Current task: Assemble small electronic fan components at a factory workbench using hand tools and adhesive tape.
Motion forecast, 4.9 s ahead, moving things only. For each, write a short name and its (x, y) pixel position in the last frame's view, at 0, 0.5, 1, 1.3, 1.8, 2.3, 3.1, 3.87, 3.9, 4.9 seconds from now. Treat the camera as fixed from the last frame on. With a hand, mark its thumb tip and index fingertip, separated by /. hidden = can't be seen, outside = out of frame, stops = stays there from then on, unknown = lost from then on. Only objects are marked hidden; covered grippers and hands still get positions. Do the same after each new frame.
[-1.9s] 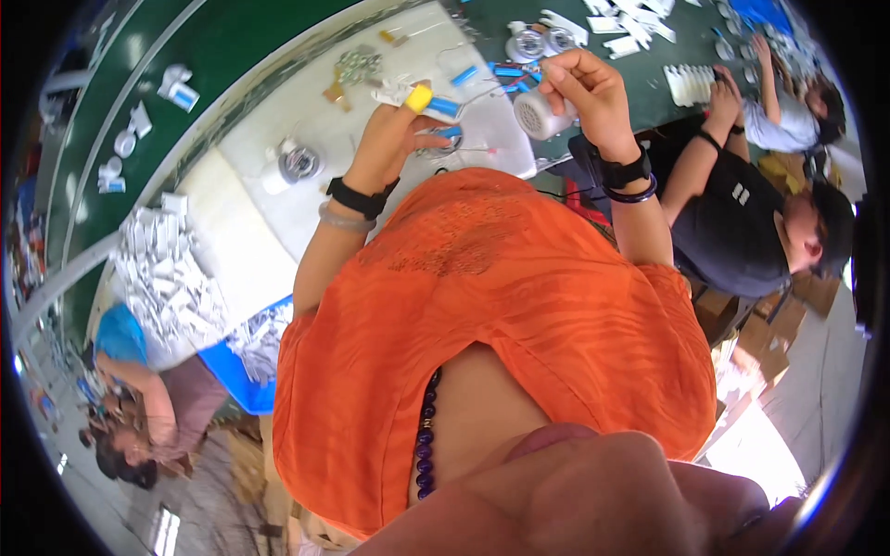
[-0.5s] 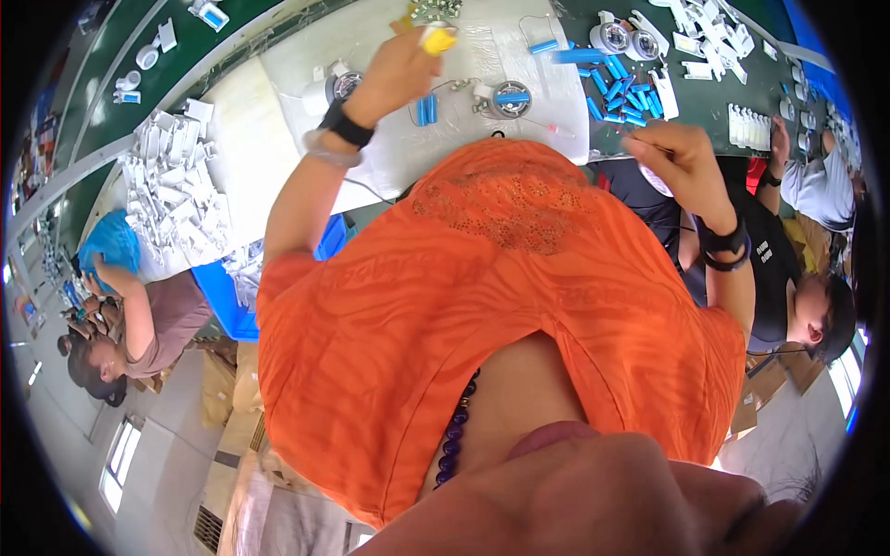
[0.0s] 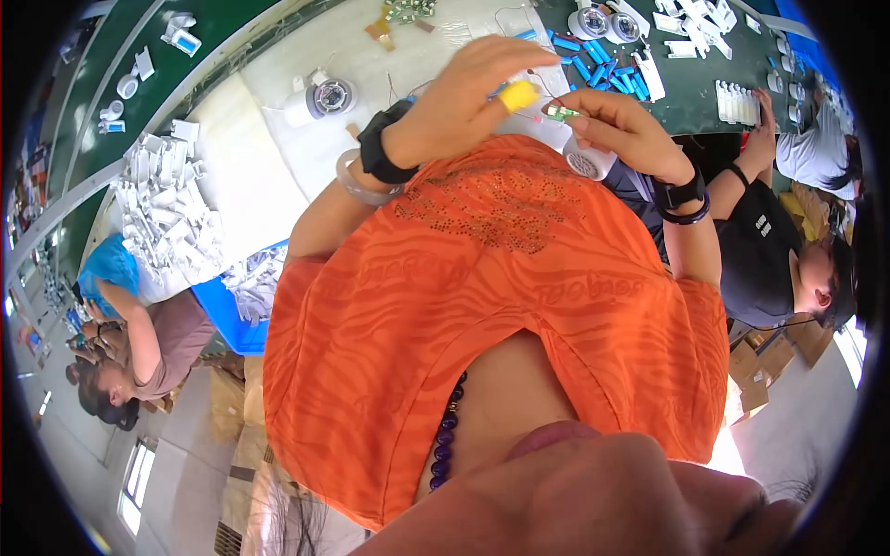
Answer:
white fan head with wired circuit board: (588, 158) (528, 111) (521, 135) (520, 134) (523, 146) (502, 117) (494, 100) (428, 96) (414, 98) (309, 186)
left hand: (512, 92)/(545, 57) (529, 82)/(529, 66) (521, 98)/(528, 88) (522, 103)/(528, 97) (522, 117)/(532, 117) (483, 89)/(492, 86) (475, 69)/(484, 72) (375, 60)/(394, 57) (356, 61)/(374, 56) (249, 187)/(263, 171)
right hand: (574, 120)/(551, 109) (546, 91)/(535, 49) (549, 96)/(535, 86) (553, 106)/(546, 130) (544, 134)/(538, 132) (597, 109)/(584, 115) (703, 69)/(694, 61) outside outside (368, 82)/(357, 72)

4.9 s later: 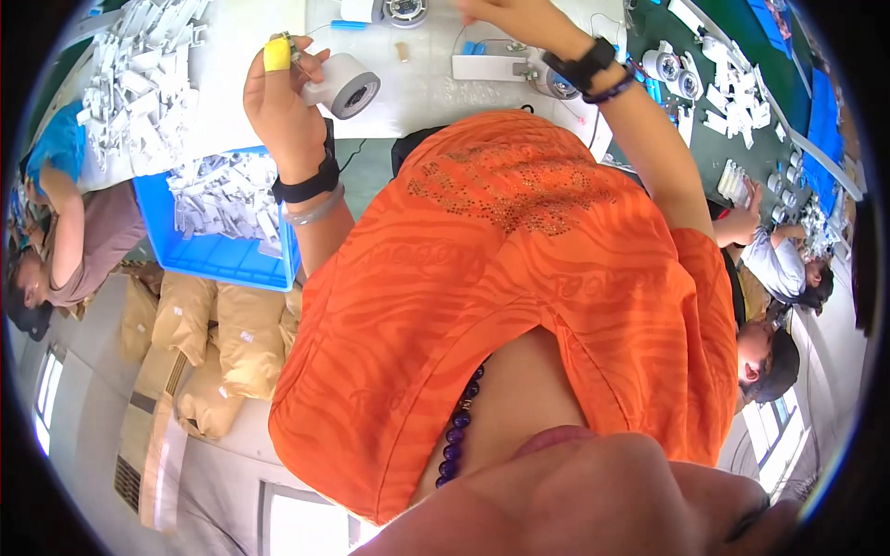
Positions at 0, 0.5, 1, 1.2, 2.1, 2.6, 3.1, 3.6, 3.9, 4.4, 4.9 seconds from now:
white fan head with wired circuit board: (345, 86) (469, 84) (484, 70) (451, 62) (422, 86) (512, 91) (515, 101) (519, 108) (517, 107) (521, 109) (524, 113)
blue battery with wire leads: (480, 49) (480, 49) (480, 49) (480, 49) (491, 70) (578, 102) (569, 118) (567, 118) (566, 117) stops
left hand: (273, 61)/(296, 50) (444, 15)/(463, 19) (462, 2)/(480, 12) outside/(444, 5) (407, 25)/(429, 28) (528, 45)/(538, 39) (537, 62)/(534, 49) (537, 50)/(556, 52) (533, 51)/(552, 52) (538, 54)/(555, 54) (535, 62)/(548, 58)
right hand: (455, 7)/outside (618, 82)/(617, 77) (608, 61)/(607, 57) (540, 28)/(541, 25) (480, 13)/(473, 21) (570, 47)/(549, 50) (565, 75)/(553, 65) (563, 76)/(557, 70) (560, 73)/(549, 68) (559, 69)/(546, 65) (551, 72)/(546, 68)

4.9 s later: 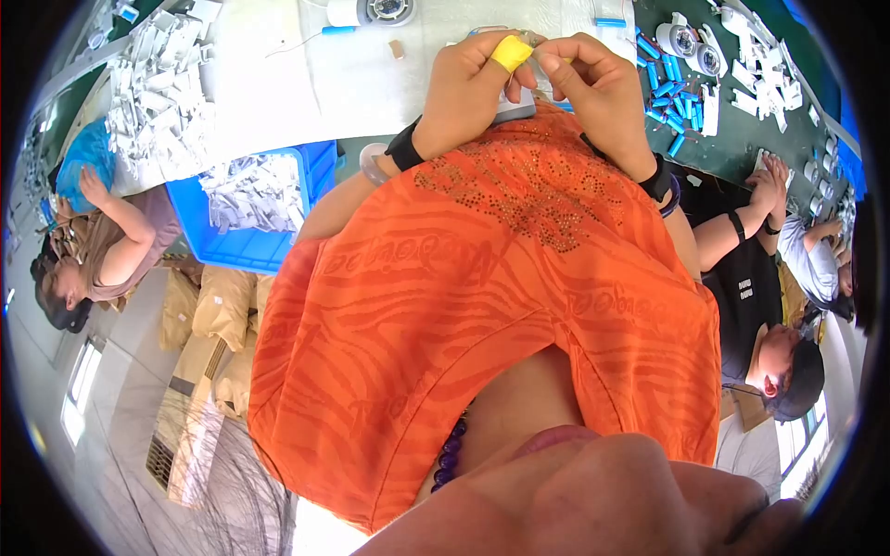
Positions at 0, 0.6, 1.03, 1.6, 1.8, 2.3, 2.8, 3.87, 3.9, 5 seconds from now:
white fan head with wired circuit board: (516, 106) (524, 104) (528, 106) (542, 102) (550, 114) (553, 116) (546, 113) (749, 103) (757, 107) (800, 160)
blue battery with wire leads: (562, 106) (568, 108) (571, 107) (580, 112) (586, 115) (584, 116) (576, 74) (741, 150) (749, 150) (768, 149)
left hand: (521, 51)/(539, 45) (523, 43)/(544, 43) (529, 45)/(551, 49) (512, 36)/(552, 24) (512, 29)/(549, 23) (513, 17)/(547, 20) (511, 21)/(542, 16) (561, 53)/(570, 66) (560, 55)/(570, 68) (549, 34)/(550, 45)
right hand: (541, 60)/(538, 56) (549, 56)/(540, 54) (556, 63)/(544, 56) (567, 37)/(552, 41) (585, 55)/(566, 57) (558, 28)/(548, 42) (557, 30)/(546, 42) (763, 134)/(754, 117) (776, 140)/(768, 124) (777, 133)/(775, 141)

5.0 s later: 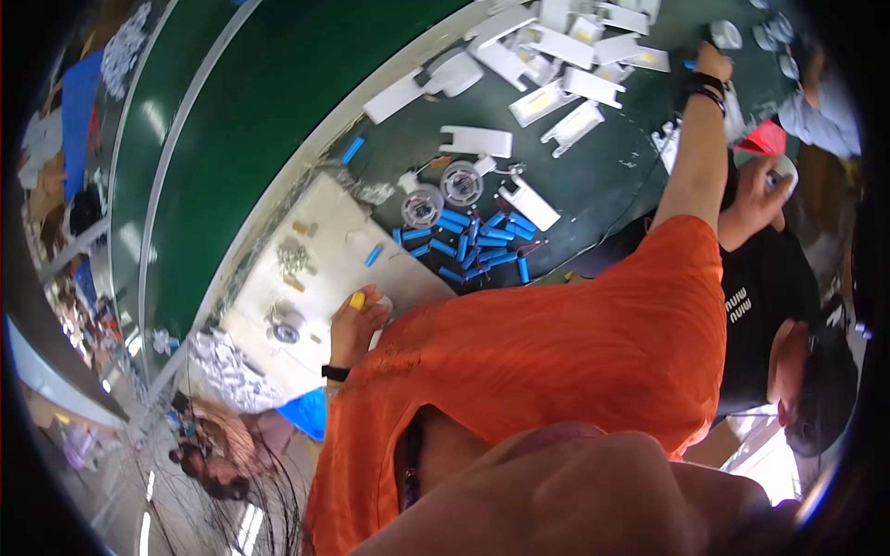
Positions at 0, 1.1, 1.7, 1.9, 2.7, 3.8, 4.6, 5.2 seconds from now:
white fan head with wired circuit board: (725, 36) (649, 167) (649, 167) hidden hidden hidden hidden hidden
white fan head with exposed motor: hidden (373, 315) (365, 302) (365, 294) (379, 322) (373, 316) stops
white fan head with round grille: (421, 207) (421, 207) (421, 207) (421, 207) (421, 207) (449, 177) (442, 233) (410, 395)
white plastic handle shell: hidden (354, 327) (354, 327) (354, 327) (306, 339) (310, 315) (307, 323) (307, 323)
blue battery with wire leads: (691, 64) (627, 166) (627, 166) hidden hidden hidden hidden hidden
blue battery with wire leads: hidden hidden hidden (334, 319) (317, 327) hidden hidden hidden
clear plastic battery holder: hidden hidden hidden hidden hidden hidden (393, 222) (351, 315)
left hand: (355, 298)/(370, 290) (333, 319)/(336, 304) (341, 308)/(323, 295) (344, 323)/(327, 312) (297, 335)/(305, 319) (326, 316)/(305, 301) (343, 315)/(334, 296) (368, 319)/(326, 293)
right hand: (681, 37)/(688, 46) (405, 307)/(395, 286) (368, 305)/(358, 290) (361, 297)/(355, 283) (346, 323)/(351, 310) (425, 181)/(445, 153) (447, 203)/(432, 202) (384, 374)/(384, 367)

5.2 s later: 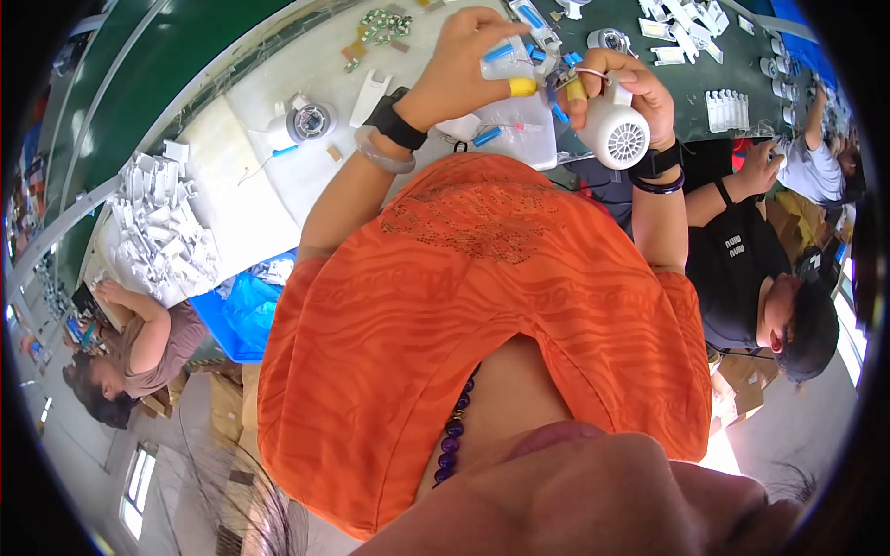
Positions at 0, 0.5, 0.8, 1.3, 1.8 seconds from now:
white fan head with round grille: (616, 133) (573, 138) (548, 116) (507, 127) (506, 130)
clear plastic battery holder: (509, 60) (484, 91) (473, 85) (482, 72) (492, 75)
left hand: (517, 79)/(516, 14) (493, 105)/(496, 78) (475, 69)/(488, 62) (481, 104)/(495, 72) (487, 113)/(500, 76)
right hand: (631, 73)/(595, 89) (534, 104)/(533, 99) (528, 88)/(531, 79) (515, 103)/(515, 91) (509, 106)/(510, 94)

